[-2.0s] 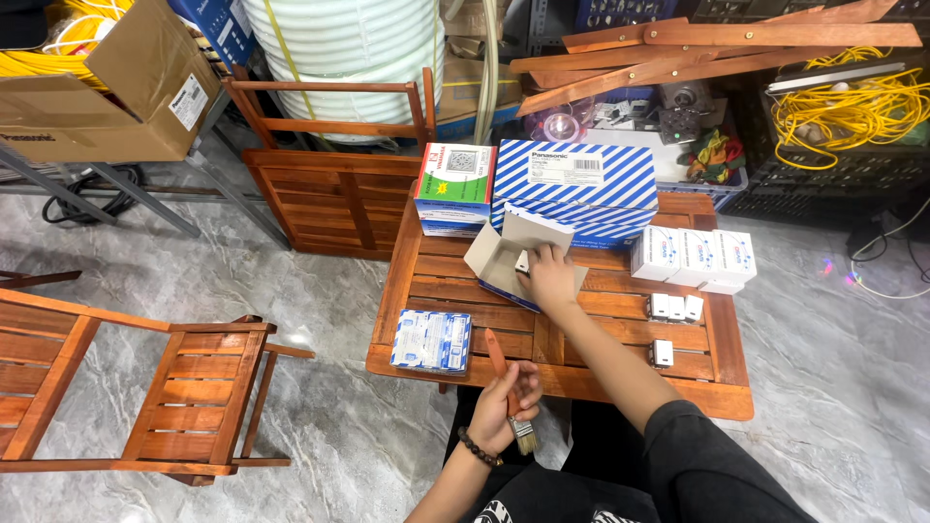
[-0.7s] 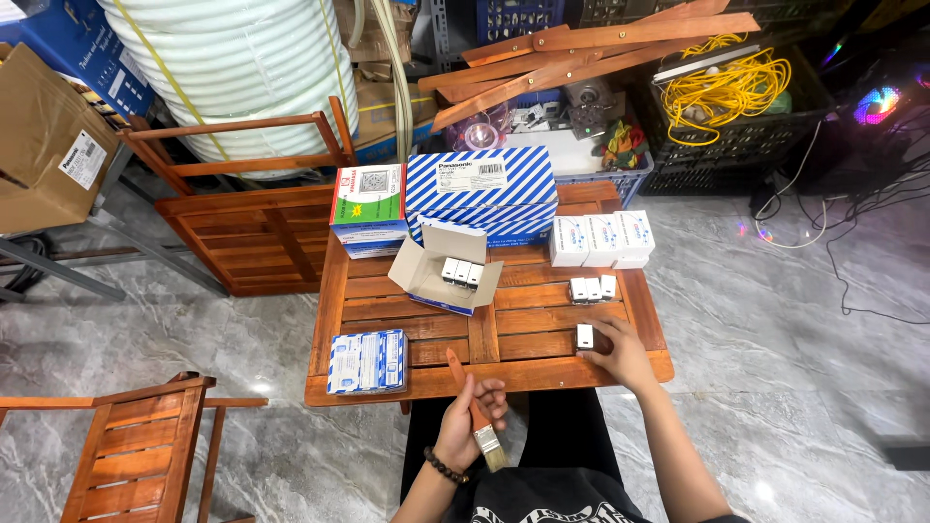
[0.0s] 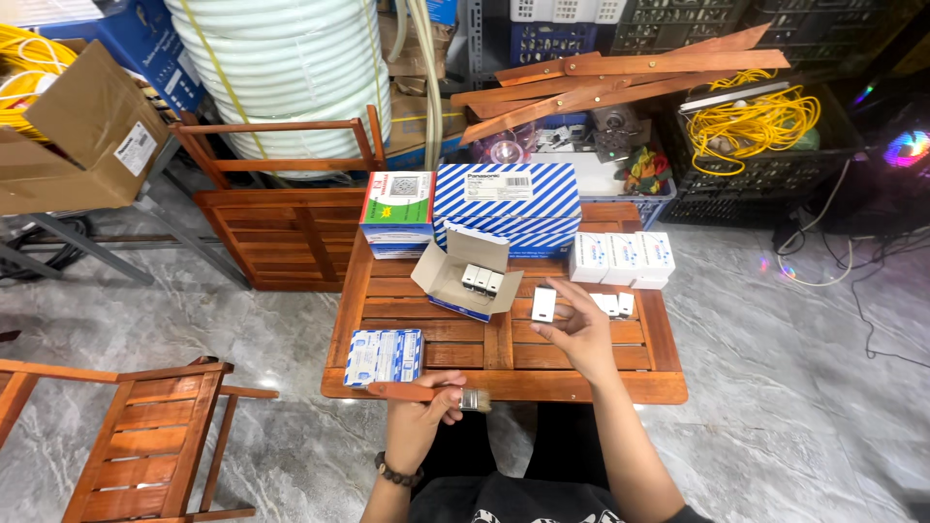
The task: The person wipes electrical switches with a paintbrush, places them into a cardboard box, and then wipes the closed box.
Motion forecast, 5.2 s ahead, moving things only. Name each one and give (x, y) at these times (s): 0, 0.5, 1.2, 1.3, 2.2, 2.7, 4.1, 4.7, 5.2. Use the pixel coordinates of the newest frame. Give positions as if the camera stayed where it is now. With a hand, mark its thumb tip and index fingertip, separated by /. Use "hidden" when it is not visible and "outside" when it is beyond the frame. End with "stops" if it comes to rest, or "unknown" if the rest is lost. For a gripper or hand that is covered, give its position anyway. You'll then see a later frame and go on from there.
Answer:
orange-handled paintbrush: (429, 394) (463, 391) (502, 375) (497, 380) (474, 375) (466, 373) (465, 372) (483, 406) (488, 417)
white and black electrical switch: (543, 305) (535, 319) (530, 329) (528, 330) (539, 339) (539, 339) (540, 339) (541, 344) (552, 351)
left hand: (460, 385)/(462, 377) (496, 389)/(509, 360) (521, 343)/(519, 359) (520, 351)/(507, 376) (495, 349)/(506, 368) (492, 345)/(503, 368) (501, 347)/(512, 354) (519, 391)/(528, 374) (529, 401)/(537, 388)
right hand: (533, 325)/(546, 280) (529, 340)/(540, 295) (527, 349)/(539, 305) (528, 348)/(539, 303) (533, 366)/(541, 310) (530, 373)/(536, 311) (537, 367)/(544, 312) (551, 370)/(540, 318) (579, 360)/(540, 323)

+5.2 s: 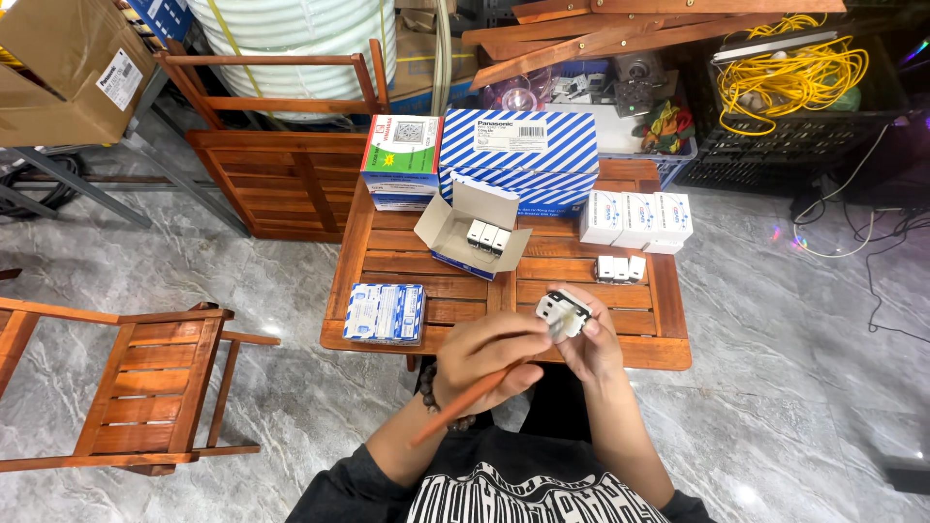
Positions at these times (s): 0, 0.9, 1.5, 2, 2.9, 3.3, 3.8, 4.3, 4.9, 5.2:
orange-handled paintbrush: (497, 378) (506, 411) (489, 391) (522, 341) (501, 315) (476, 311) (440, 301) (477, 282) (460, 289) (487, 353)
white and black electrical switch: (562, 312) (601, 346) (583, 313) (568, 291) (563, 295) (567, 298) (547, 297) (544, 316) stops
left hand: (542, 364)/(550, 351) (553, 380)/(531, 387) (531, 367)/(526, 368) (564, 315)/(548, 324) (538, 308)/(522, 327) (505, 276)/(490, 309) (470, 279)/(465, 301) (512, 262)/(496, 295) (492, 258)/(481, 289) (537, 350)/(503, 370)
right hand: (589, 323)/(550, 284) (635, 348)/(565, 319) (617, 320)/(564, 293) (592, 294)/(559, 288) (587, 305)/(556, 290) (589, 309)/(556, 286) (572, 318)/(553, 275) (542, 334)/(547, 296) stops

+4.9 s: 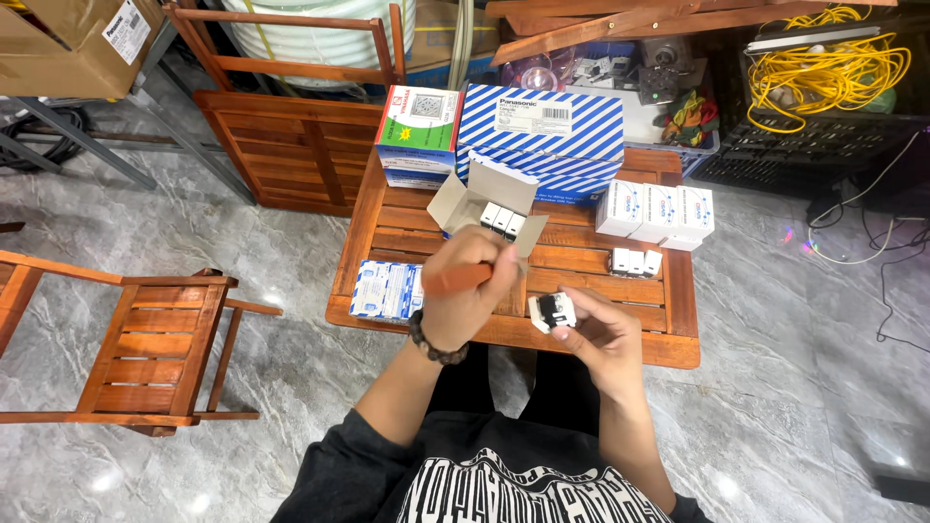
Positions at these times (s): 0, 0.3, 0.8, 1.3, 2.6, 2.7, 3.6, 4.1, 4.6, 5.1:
orange-handled paintbrush: (477, 275) (502, 343) (501, 315) (493, 375) (507, 357) (496, 382) (530, 292) (545, 317) (488, 316) (498, 311)
white and black electrical switch: (552, 311) (556, 307) (555, 305) (562, 301) (571, 288) (568, 289) (571, 298) (557, 296) (567, 303) (577, 301)
left hand: (512, 245)/(497, 276) (554, 343)/(517, 361) (545, 321)/(518, 339) (531, 414)/(502, 410) (543, 317)/(522, 342) (546, 358)/(522, 373) (566, 332)/(561, 272) (553, 336)/(553, 285) (517, 312)/(501, 307) (526, 285)/(509, 305)
right hand: (554, 329)/(564, 289) (556, 325)/(567, 287) (553, 325)/(564, 285) (560, 323)/(571, 281) (582, 299)/(560, 295) (580, 302)/(553, 298) (589, 312)/(551, 296) (557, 316)/(573, 288) (586, 301)/(569, 289) (596, 302)/(578, 283)

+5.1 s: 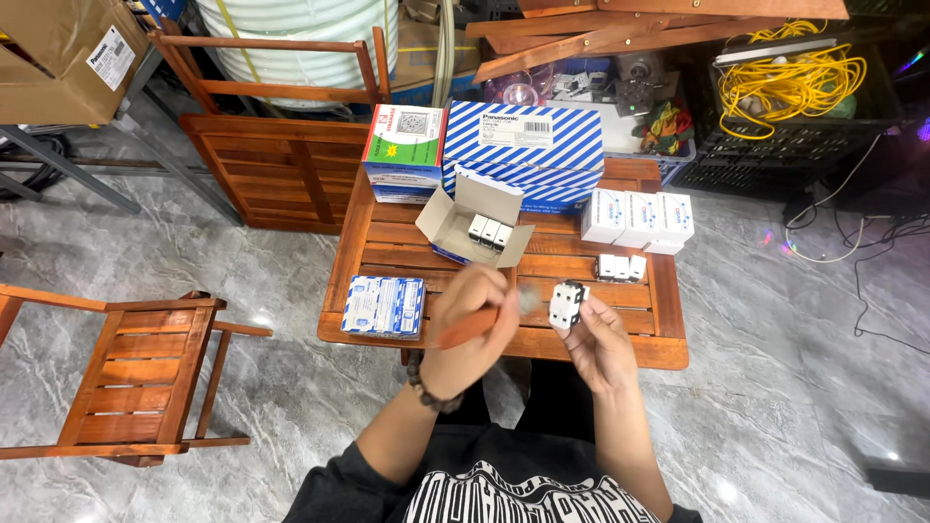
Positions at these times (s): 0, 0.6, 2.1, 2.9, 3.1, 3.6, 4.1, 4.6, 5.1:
orange-handled paintbrush: (490, 318) (507, 285) hidden hidden (539, 316) stops
white and black electrical switch: (567, 307) (605, 286) (581, 306) (568, 300) (573, 314) (567, 303) (568, 315) (550, 291) (459, 230)
left hand: (516, 291)/(500, 312) (513, 269)/(508, 275) (579, 325)/(580, 277) (573, 322)/(569, 277) (573, 329)/(578, 285) (570, 323)/(569, 280) (567, 328)/(573, 289) (558, 316)/(554, 262) (472, 241)/(458, 220)
right hand: (585, 307)/(567, 289) (620, 290)/(611, 263) (615, 300)/(584, 270) (556, 316)/(567, 271) (584, 307)/(575, 280) (560, 316)/(571, 272) (580, 295)/(572, 282) (541, 307)/(559, 265) (541, 307)/(554, 264)

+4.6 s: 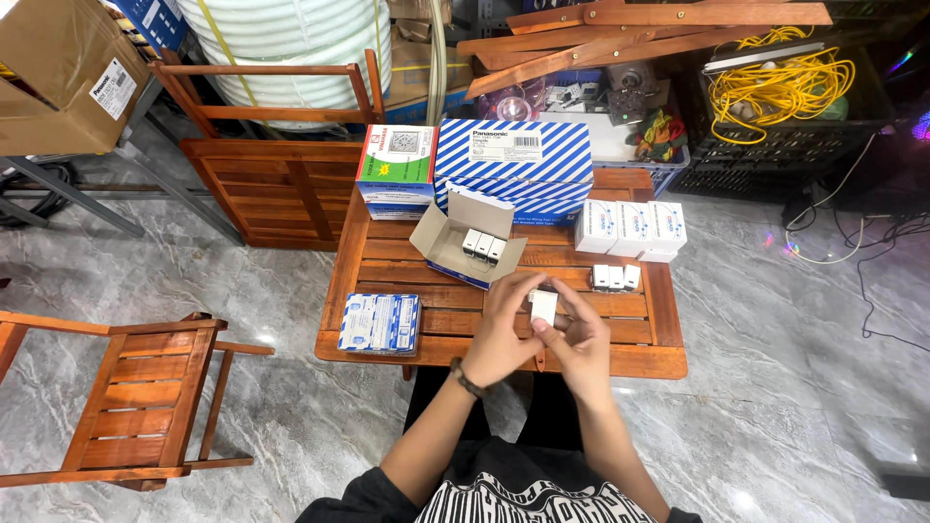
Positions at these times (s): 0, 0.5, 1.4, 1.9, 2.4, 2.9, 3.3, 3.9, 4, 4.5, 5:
orange-handled paintbrush: (539, 331) (539, 331) (539, 331) (539, 331) (536, 327) (533, 327) (520, 336) (447, 345) (466, 352) (505, 347) (472, 308)
white and black electrical switch: (542, 307) (453, 246) (459, 237) stops
white and black electrical switch: (632, 276) (632, 276) (632, 276) (632, 276) (632, 276) (657, 284) (610, 256) (531, 269) (528, 272) (535, 285) (565, 295)
left hand: (553, 329)/(547, 276) (466, 256)/(452, 236) (456, 248)/(446, 240) (457, 252)/(449, 238) (552, 334)/(530, 314) (545, 335)/(546, 326) (533, 370)/(536, 330) (475, 342)/(470, 329) (500, 340)/(492, 325) (527, 325)/(512, 343) (489, 299)/(504, 292)
right hand: (536, 322)/(553, 279) (536, 321)/(548, 277) (580, 306)/(574, 291) (598, 300)/(594, 288) (622, 305)/(640, 266) (637, 303)/(659, 276) (601, 287)/(618, 240) (523, 297)/(546, 255) (525, 299)/(545, 258) (531, 312)/(550, 269) (556, 319)/(568, 272)

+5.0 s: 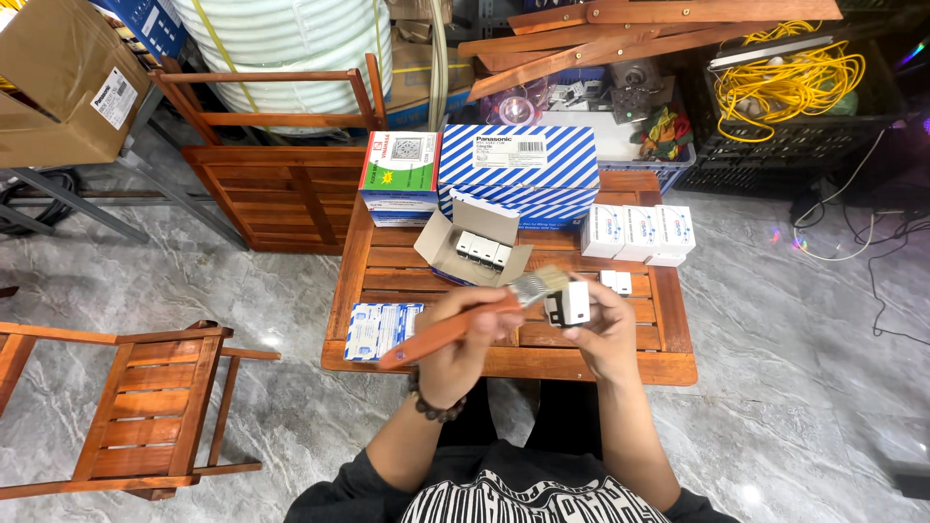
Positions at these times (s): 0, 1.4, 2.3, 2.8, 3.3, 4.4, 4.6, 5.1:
orange-handled paintbrush: (474, 318) (526, 349) (486, 340) (488, 337) (467, 306) (471, 316) (465, 299) (487, 340)
left hand: (491, 310)/(506, 302) (548, 350)/(533, 349) (510, 314)/(509, 326) (512, 318)/(513, 332) (489, 293)/(503, 290) (484, 296)/(490, 321) (483, 274)/(486, 305) (513, 323)/(508, 354)
right hand: (560, 325)/(571, 276) (558, 324)/(567, 283) (551, 333)/(580, 284) (555, 335)/(581, 285) (591, 333)/(560, 307) (597, 307)/(571, 287) (598, 308)/(569, 288) (591, 312)/(567, 290)

